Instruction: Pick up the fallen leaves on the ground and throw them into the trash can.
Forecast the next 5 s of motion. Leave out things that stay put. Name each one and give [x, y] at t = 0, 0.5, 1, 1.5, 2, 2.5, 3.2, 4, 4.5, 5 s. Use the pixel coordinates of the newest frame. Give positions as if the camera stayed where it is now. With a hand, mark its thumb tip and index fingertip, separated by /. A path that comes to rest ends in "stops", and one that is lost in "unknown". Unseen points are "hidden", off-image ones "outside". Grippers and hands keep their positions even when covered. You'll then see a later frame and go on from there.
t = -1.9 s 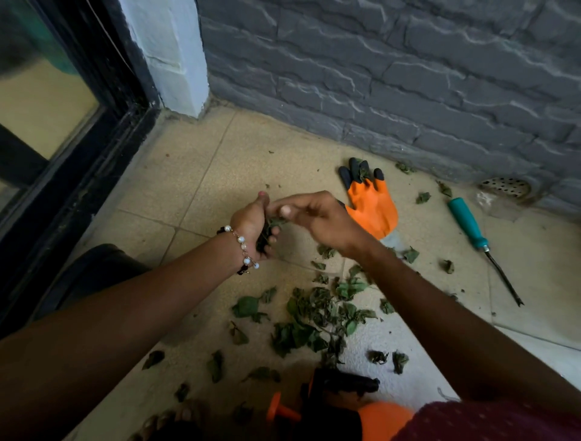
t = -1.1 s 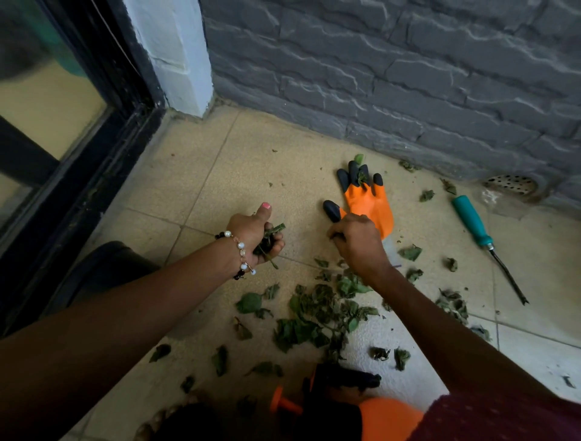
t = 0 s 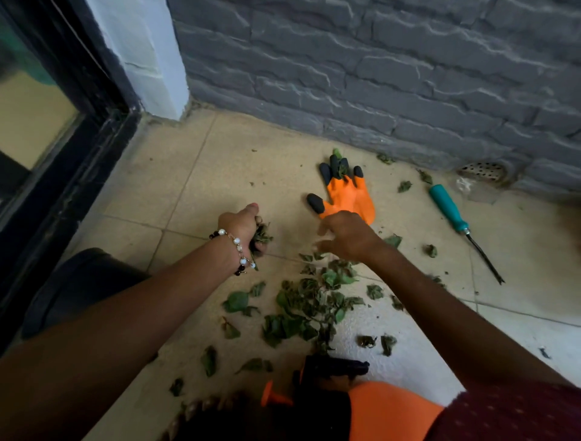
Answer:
bunch of wilted green leaves: [260, 236] [270, 238] [284, 235] [280, 206] [265, 205] [266, 208] [304, 213] [311, 210] [304, 208] [293, 205]
left hand: [258, 206]/[257, 222] [268, 207]/[270, 223] [281, 198]/[294, 219] [282, 173]/[288, 189] [268, 173]/[269, 191] [269, 175]/[271, 194] [303, 173]/[312, 189] [324, 174]/[320, 194] [315, 172]/[312, 192] [304, 171]/[301, 190]
right hand: [313, 244]/[318, 230] [310, 270]/[301, 257] [297, 212]/[303, 201] [333, 166]/[332, 161] [326, 180]/[333, 177] [338, 163]/[335, 156] [308, 194]/[307, 187] [418, 183]/[424, 170] [404, 193]/[399, 173] [309, 196]/[324, 174]

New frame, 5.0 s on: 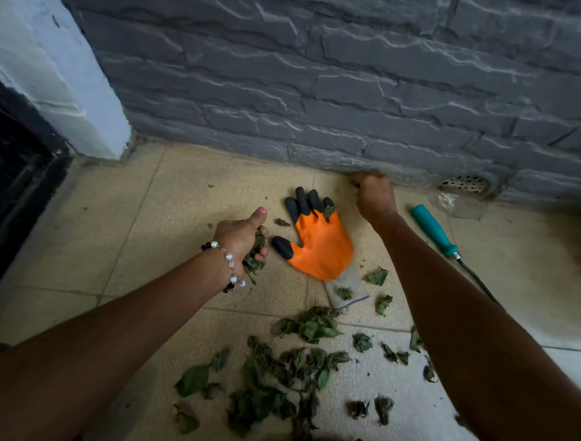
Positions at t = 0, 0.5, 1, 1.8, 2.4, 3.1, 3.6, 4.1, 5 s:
bunch of wilted green leaves: [256, 249] [255, 250] [250, 254] [239, 255] [250, 253] [238, 248] [235, 254] [233, 261] [291, 273]
left hand: [265, 208]/[264, 231] [263, 206]/[264, 232] [256, 210]/[260, 235] [243, 212]/[249, 237] [250, 213]/[261, 239] [233, 207]/[245, 226] [236, 215]/[240, 235] [234, 220]/[241, 242] [304, 227]/[305, 249]
right hand: [274, 236]/[291, 207] [328, 203]/[326, 203] [273, 237]/[291, 207] [301, 233]/[308, 216] [289, 210]/[288, 200] [286, 213]/[275, 200] [316, 211]/[314, 207] [267, 219]/[263, 211] [338, 310]/[338, 294]

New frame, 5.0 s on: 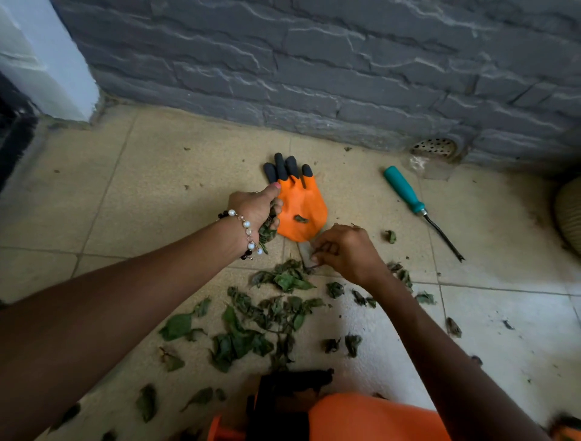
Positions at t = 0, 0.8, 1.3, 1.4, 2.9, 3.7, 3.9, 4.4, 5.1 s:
bunch of wilted green leaves: [268, 227] [266, 232] [280, 231] [290, 239] [276, 234] [230, 235] [230, 236] [216, 233] [163, 144]
left hand: [280, 184]/[280, 204] [276, 191]/[279, 211] [289, 187]/[286, 211] [300, 186]/[284, 208] [295, 199]/[292, 216] [235, 204]/[232, 217] [234, 204]/[232, 219] [218, 204]/[217, 217] [147, 102]/[148, 118]
right hand: [314, 262]/[314, 248] [305, 230]/[303, 224] [305, 211]/[311, 204] [305, 216]/[298, 208] [288, 212]/[292, 202] [261, 268]/[274, 228] [264, 271]/[265, 249] [252, 270]/[247, 257] [181, 119]/[189, 100]

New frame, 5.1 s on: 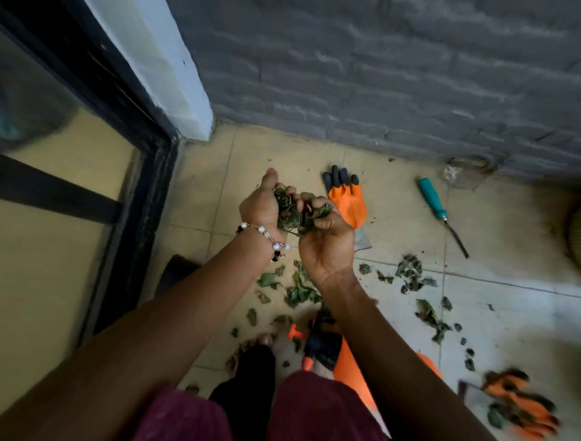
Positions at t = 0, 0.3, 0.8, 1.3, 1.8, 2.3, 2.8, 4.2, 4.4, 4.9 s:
bunch of wilted green leaves: [292, 212] [368, 171] hidden hidden hidden hidden hidden hidden hidden hidden
left hand: [275, 173]/[280, 190] [378, 5]/[429, 31] unknown
right hand: [312, 221]/[310, 202] [573, 10]/outside unknown

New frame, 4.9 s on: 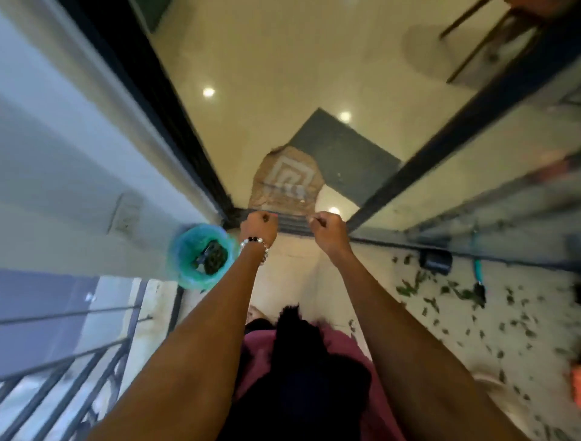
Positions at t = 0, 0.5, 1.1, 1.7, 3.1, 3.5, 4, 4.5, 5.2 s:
bunch of wilted green leaves: hidden hidden hidden hidden outside outside outside [579, 321] outside
left hand: [275, 216]/[278, 228] [543, 293]/[523, 297] outside outside outside outside outside outside outside
right hand: [310, 220]/[305, 223] [568, 340]/[554, 340] outside outside outside outside outside outside outside

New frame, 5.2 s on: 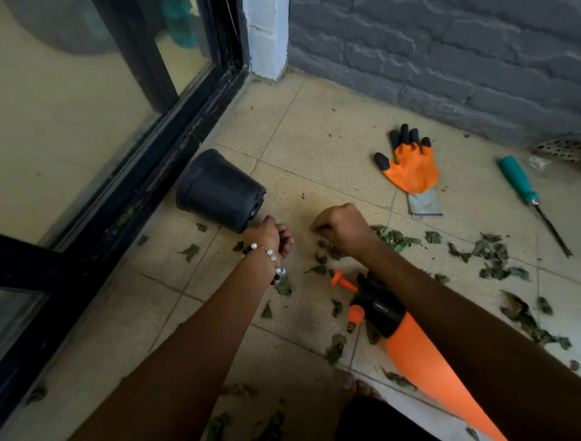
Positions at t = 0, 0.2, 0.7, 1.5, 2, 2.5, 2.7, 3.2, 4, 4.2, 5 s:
bunch of wilted green leaves: [280, 240] [303, 237] [288, 233] [325, 237] [313, 226] [284, 234] [284, 236] [327, 243] [319, 237] [335, 233] [334, 229]
left hand: [270, 218]/[285, 228] [289, 202]/[318, 221] [287, 212]/[293, 220] [315, 202]/[340, 221] [316, 205]/[326, 213] [285, 221]/[282, 222] [285, 221]/[283, 225] [318, 203]/[337, 223] [317, 216]/[320, 224] [332, 212]/[341, 220] [335, 214]/[333, 219]
right hand: [322, 229]/[312, 225] [314, 215]/[311, 203] [339, 224]/[332, 206] [345, 211]/[343, 197] [345, 207]/[337, 200] [317, 265]/[313, 245] [320, 264]/[317, 255] [325, 233]/[325, 231] [371, 231]/[364, 227] [368, 209]/[373, 196] [368, 265]/[385, 233]

